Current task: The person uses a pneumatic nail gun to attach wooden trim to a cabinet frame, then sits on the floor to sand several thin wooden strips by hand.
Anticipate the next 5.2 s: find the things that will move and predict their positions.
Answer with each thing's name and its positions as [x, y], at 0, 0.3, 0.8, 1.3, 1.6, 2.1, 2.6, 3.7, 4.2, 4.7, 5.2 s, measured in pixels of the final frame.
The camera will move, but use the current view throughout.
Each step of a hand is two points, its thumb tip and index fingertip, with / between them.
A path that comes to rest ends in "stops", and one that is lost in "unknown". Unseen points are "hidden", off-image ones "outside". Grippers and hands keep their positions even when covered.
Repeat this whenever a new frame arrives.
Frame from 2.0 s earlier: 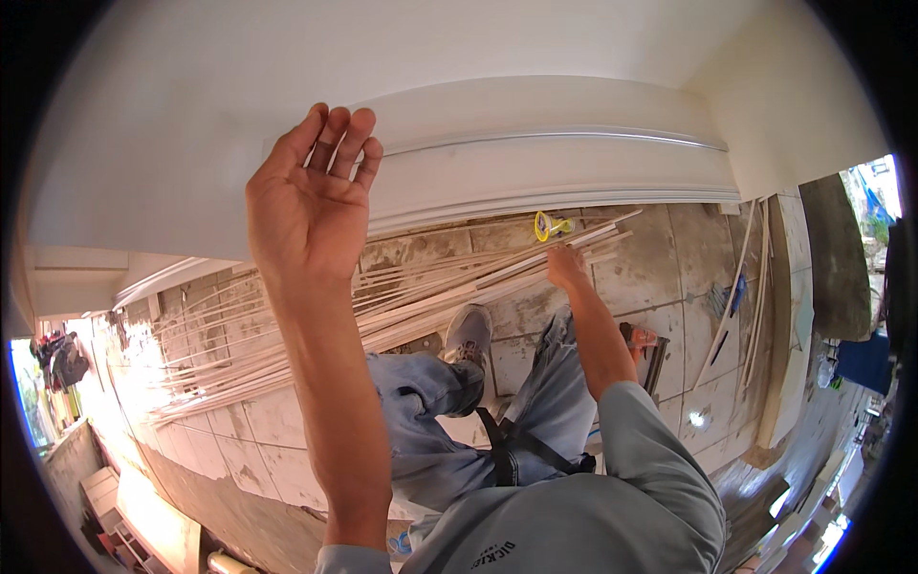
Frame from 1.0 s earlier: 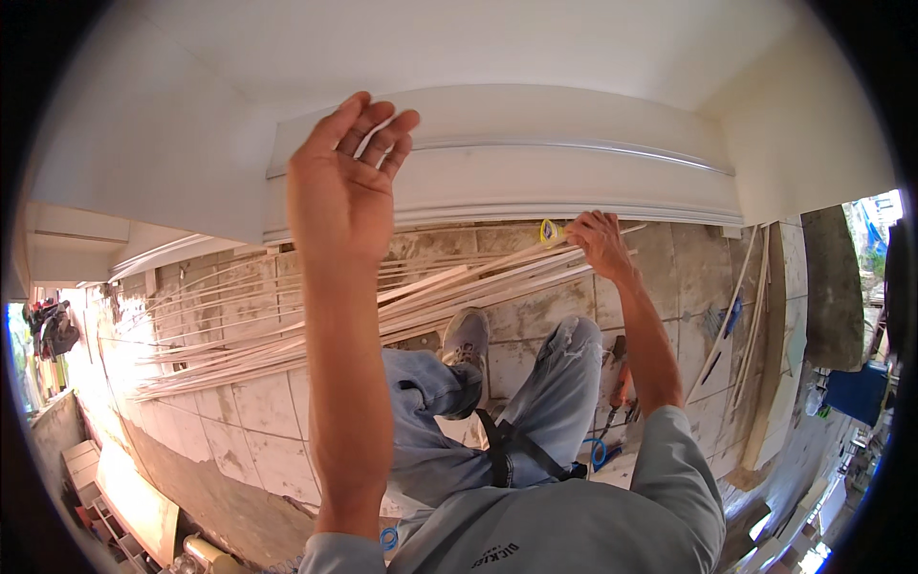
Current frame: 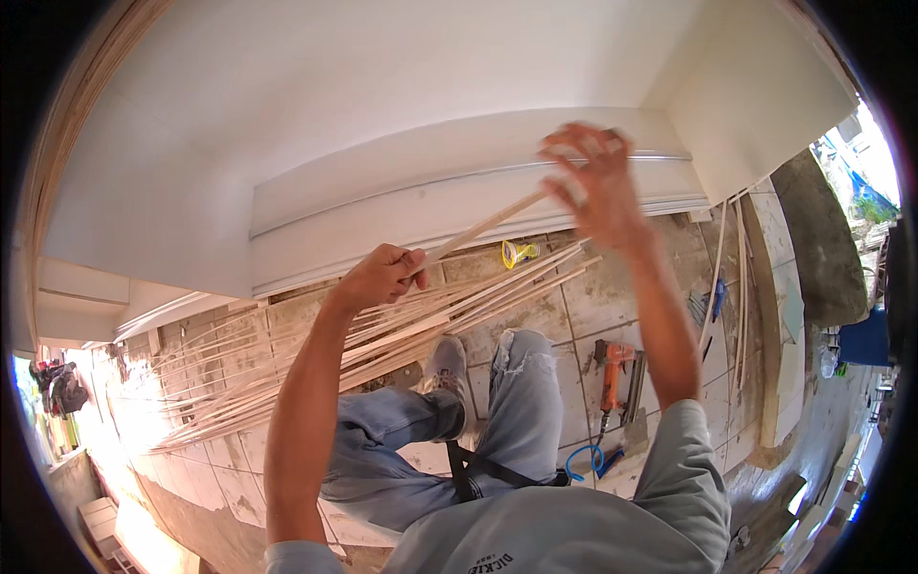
long thin wooden strip: [416, 267] [445, 249] [442, 301] [397, 291] [405, 280] [415, 304] [428, 309] [402, 336] [373, 340] [329, 352] [310, 356]
blue sanding block: [611, 461] [611, 461] [611, 461] [611, 461] [611, 461] [616, 468] [663, 367] [569, 291] [558, 282] [563, 274] [598, 278]
left hand: [423, 249]/[419, 285] [426, 260]/[427, 278] [367, 337]/[366, 345] [358, 318]/[358, 310] [355, 314]/[356, 307] [387, 326]/[385, 316] [414, 328]/[408, 313] [367, 350]/[362, 342] [329, 355]/[327, 344] [283, 376]/[283, 369] [261, 384]/[261, 376]
right hand: [543, 186]/[544, 160] [475, 246]/[465, 239] [607, 253]/[609, 236] [596, 380]/[613, 377] [600, 394]/[615, 388] [602, 459]/[619, 462] [649, 375]/[655, 364] [547, 287]/[545, 264] [543, 282]/[542, 267] [543, 273]/[547, 262] [571, 277]/[571, 268]

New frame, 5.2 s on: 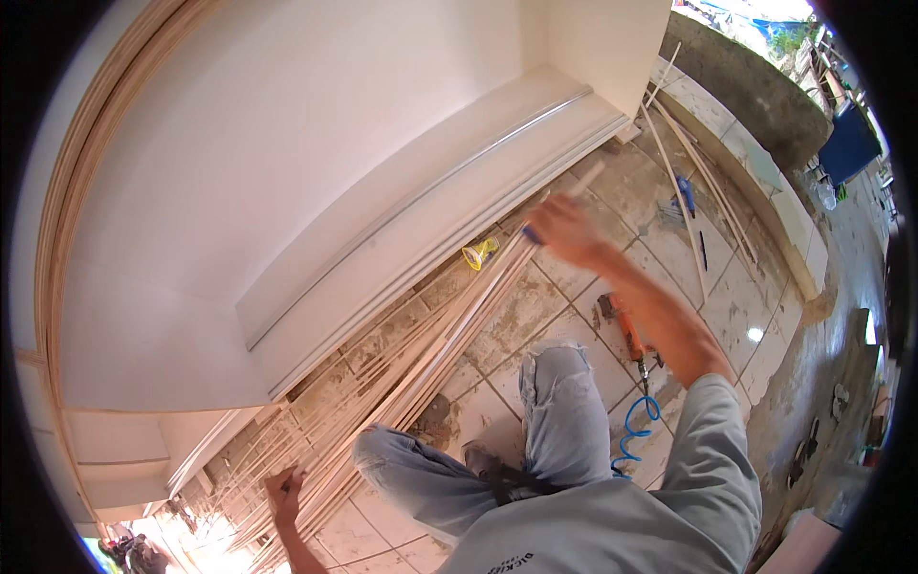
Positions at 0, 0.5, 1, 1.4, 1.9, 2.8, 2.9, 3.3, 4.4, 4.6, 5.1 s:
long thin wooden strip: [337, 430] [375, 378] [354, 400] [351, 399] [350, 402] [369, 405] [371, 405] [363, 412] [394, 377] stops
blue sanding block: [542, 230] [513, 231] [542, 194] [531, 203] [547, 199] [491, 298] [461, 305] [560, 228] [489, 253] [460, 298] [461, 308]
left hand: [303, 473]/[301, 467] [378, 385]/[375, 368] [372, 382]/[368, 375] [373, 384]/[368, 377] [371, 387]/[366, 379] [376, 402]/[375, 408] [378, 401]/[378, 407] [363, 406]/[367, 412] [391, 375]/[394, 396] [386, 377]/[388, 401] [393, 380]/[391, 409]
right hand: [524, 244]/[519, 236] [500, 238]/[494, 228] [525, 212]/[507, 186] [505, 228]/[500, 202] [523, 214]/[515, 196] [464, 301]/[455, 256] [440, 332]/[416, 294] [543, 252]/[523, 232] [482, 269]/[466, 242] [459, 306]/[438, 289] [457, 306]/[437, 289]

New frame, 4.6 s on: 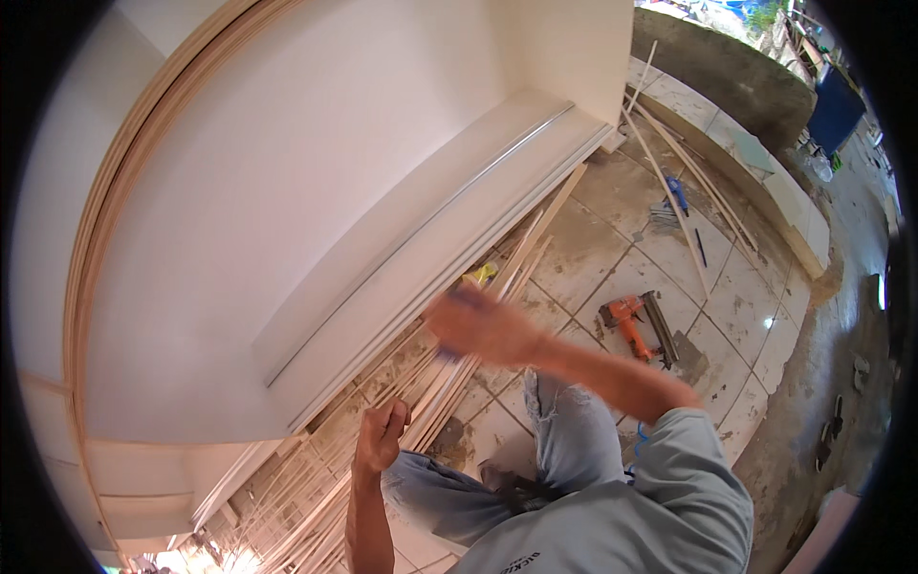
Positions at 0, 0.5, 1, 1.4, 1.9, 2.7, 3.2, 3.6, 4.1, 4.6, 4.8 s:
long thin wooden strip: [406, 402] [408, 402] [424, 404] [429, 401] [436, 387] [434, 389] [436, 384] [450, 372] [448, 371] [471, 341] [437, 368]
blue sanding block: [459, 323] [462, 331] [506, 280] [461, 359] [473, 341] [494, 313] [558, 232] [569, 240] [571, 257] [459, 354] [519, 243]
left hand: [398, 400]/[401, 423] [404, 404]/[405, 430] [415, 404]/[415, 434] [425, 397]/[424, 428] [434, 388]/[437, 418] [409, 409]/[407, 412] [422, 399]/[417, 395] [439, 392]/[435, 387] [408, 415]/[403, 406] [419, 397]/[414, 392] [396, 411]/[389, 405]
right hand: [462, 330]/[440, 316] [460, 330]/[440, 316] [496, 304]/[471, 288] [462, 367]/[438, 355] [466, 354]/[447, 339] [484, 327]/[475, 323] [535, 258]/[517, 243] [535, 267]/[523, 254] [532, 288]/[517, 276] [445, 383]/[426, 369] [512, 275]/[478, 257]

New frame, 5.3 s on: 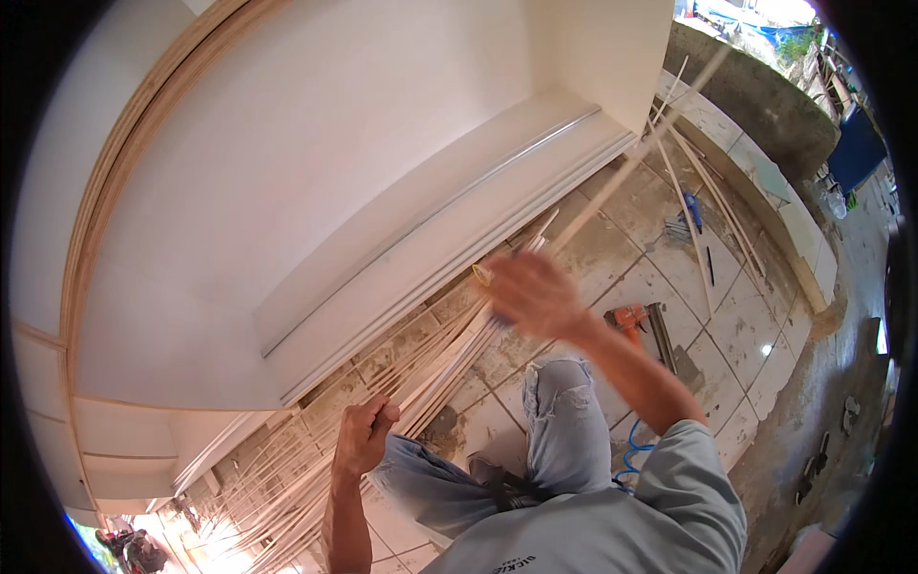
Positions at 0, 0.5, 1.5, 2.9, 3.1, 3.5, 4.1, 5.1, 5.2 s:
long thin wooden strip: [445, 356] [438, 366] [463, 345] [479, 338] [496, 325] [480, 332] [474, 337] [375, 421] [365, 433]
blue sanding block: [516, 294] [464, 344] [579, 245] [595, 258] [476, 345] [576, 260] [527, 290] [521, 310] [506, 311]
left hand: [395, 407]/[387, 416] [397, 406]/[389, 415] [399, 409]/[398, 415] [374, 421]/[371, 413] [400, 402]/[398, 393] [400, 397]/[397, 389] [398, 391]/[402, 372] [447, 395]/[443, 360] [442, 400]/[438, 366]
right hand: [500, 294]/[481, 279] [470, 338]/[448, 319] [567, 262]/[545, 243] [555, 268]/[552, 257] [460, 371]/[434, 354] [562, 270]/[548, 250] [523, 303]/[497, 289] [503, 309]/[482, 295] [500, 310]/[479, 301]

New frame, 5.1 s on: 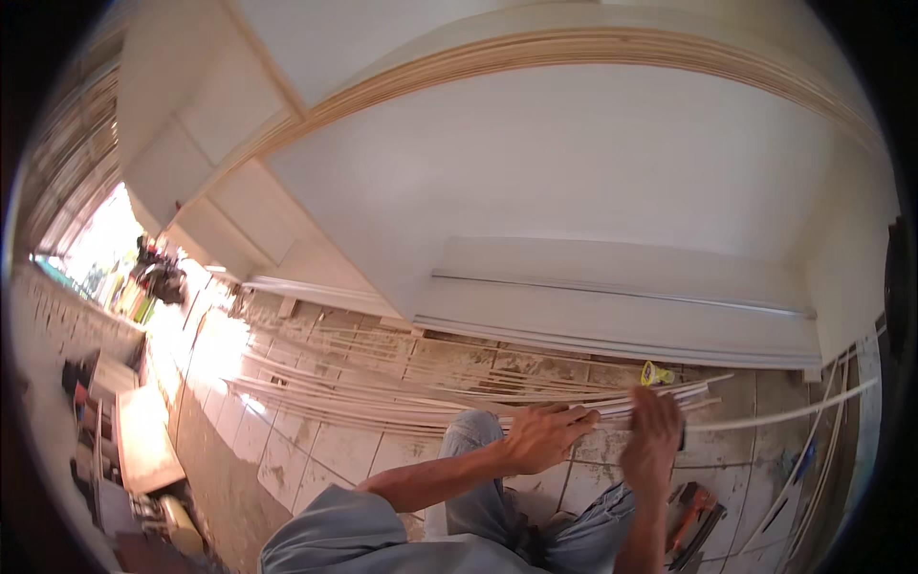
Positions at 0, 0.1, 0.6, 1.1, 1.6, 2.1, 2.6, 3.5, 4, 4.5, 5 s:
long thin wooden strip: [495, 409] [476, 410] [481, 417] [486, 407] [478, 407] [572, 417] [587, 424] [619, 415] [614, 413] [611, 412] [589, 405]
blue sanding block: [667, 426] [658, 417] [681, 416] [689, 411] [707, 416] [730, 417] [692, 436] [685, 429] [738, 434] [734, 427] [684, 414]
left hand: [564, 439]/[587, 413] [557, 439]/[579, 413] [563, 433]/[578, 412] [566, 429]/[571, 414] [558, 427]/[561, 415] [527, 429]/[536, 417] [540, 427]/[548, 417] [461, 393]/[457, 387] [473, 391]/[462, 378] [484, 399]/[478, 389] [486, 394]/[493, 386]
right hand: [657, 414]/[653, 391] [655, 413]/[648, 393] [668, 418]/[662, 397] [676, 410]/[675, 390] [693, 412]/[695, 395] [720, 419]/[722, 394] [671, 443]/[691, 412] [669, 431]/[670, 407] [707, 428]/[707, 387] [710, 420]/[711, 395] [665, 429]/[657, 403]

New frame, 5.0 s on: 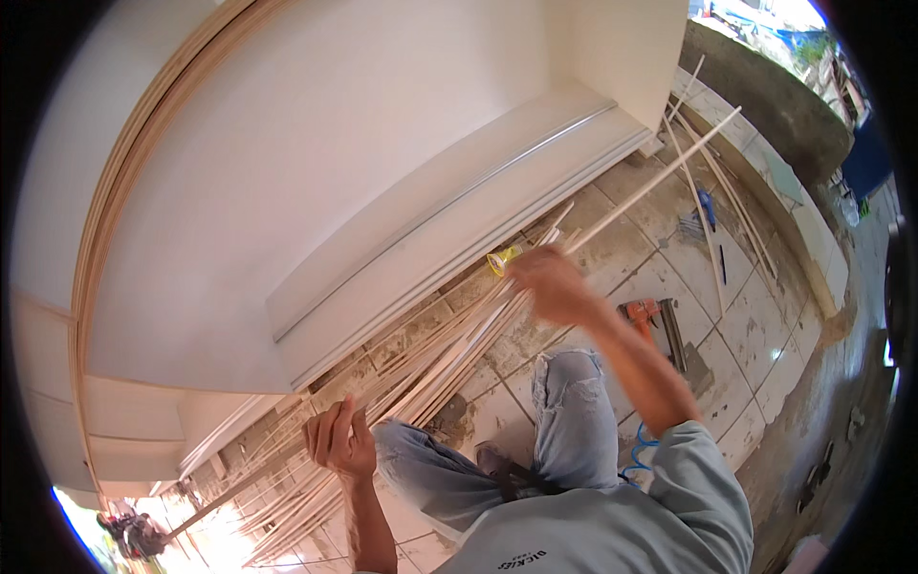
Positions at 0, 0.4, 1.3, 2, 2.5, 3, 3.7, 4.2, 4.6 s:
long thin wooden strip: [445, 340] [465, 321] [485, 303] [478, 315] [429, 356] [428, 367] [436, 358] [442, 346] [446, 339]
blue sanding block: [539, 274] [425, 353] [442, 332] [440, 349] [557, 267] [439, 355] [550, 278] [535, 284] [545, 262]
left hand: [358, 403]/[354, 394] [380, 387]/[375, 379] [373, 378]/[377, 386] [396, 380]/[399, 380] [339, 441]/[328, 431] [384, 407]/[380, 402] [382, 413]/[381, 405] [406, 387]/[406, 387] [412, 376]/[420, 391]
right hand: [535, 299]/[507, 287] [439, 367]/[406, 348] [450, 335]/[424, 316] [425, 372]/[408, 352] [521, 278]/[510, 268] [444, 366]/[422, 350] [513, 295]/[496, 276] [498, 302]/[482, 283] [510, 281]/[503, 269]

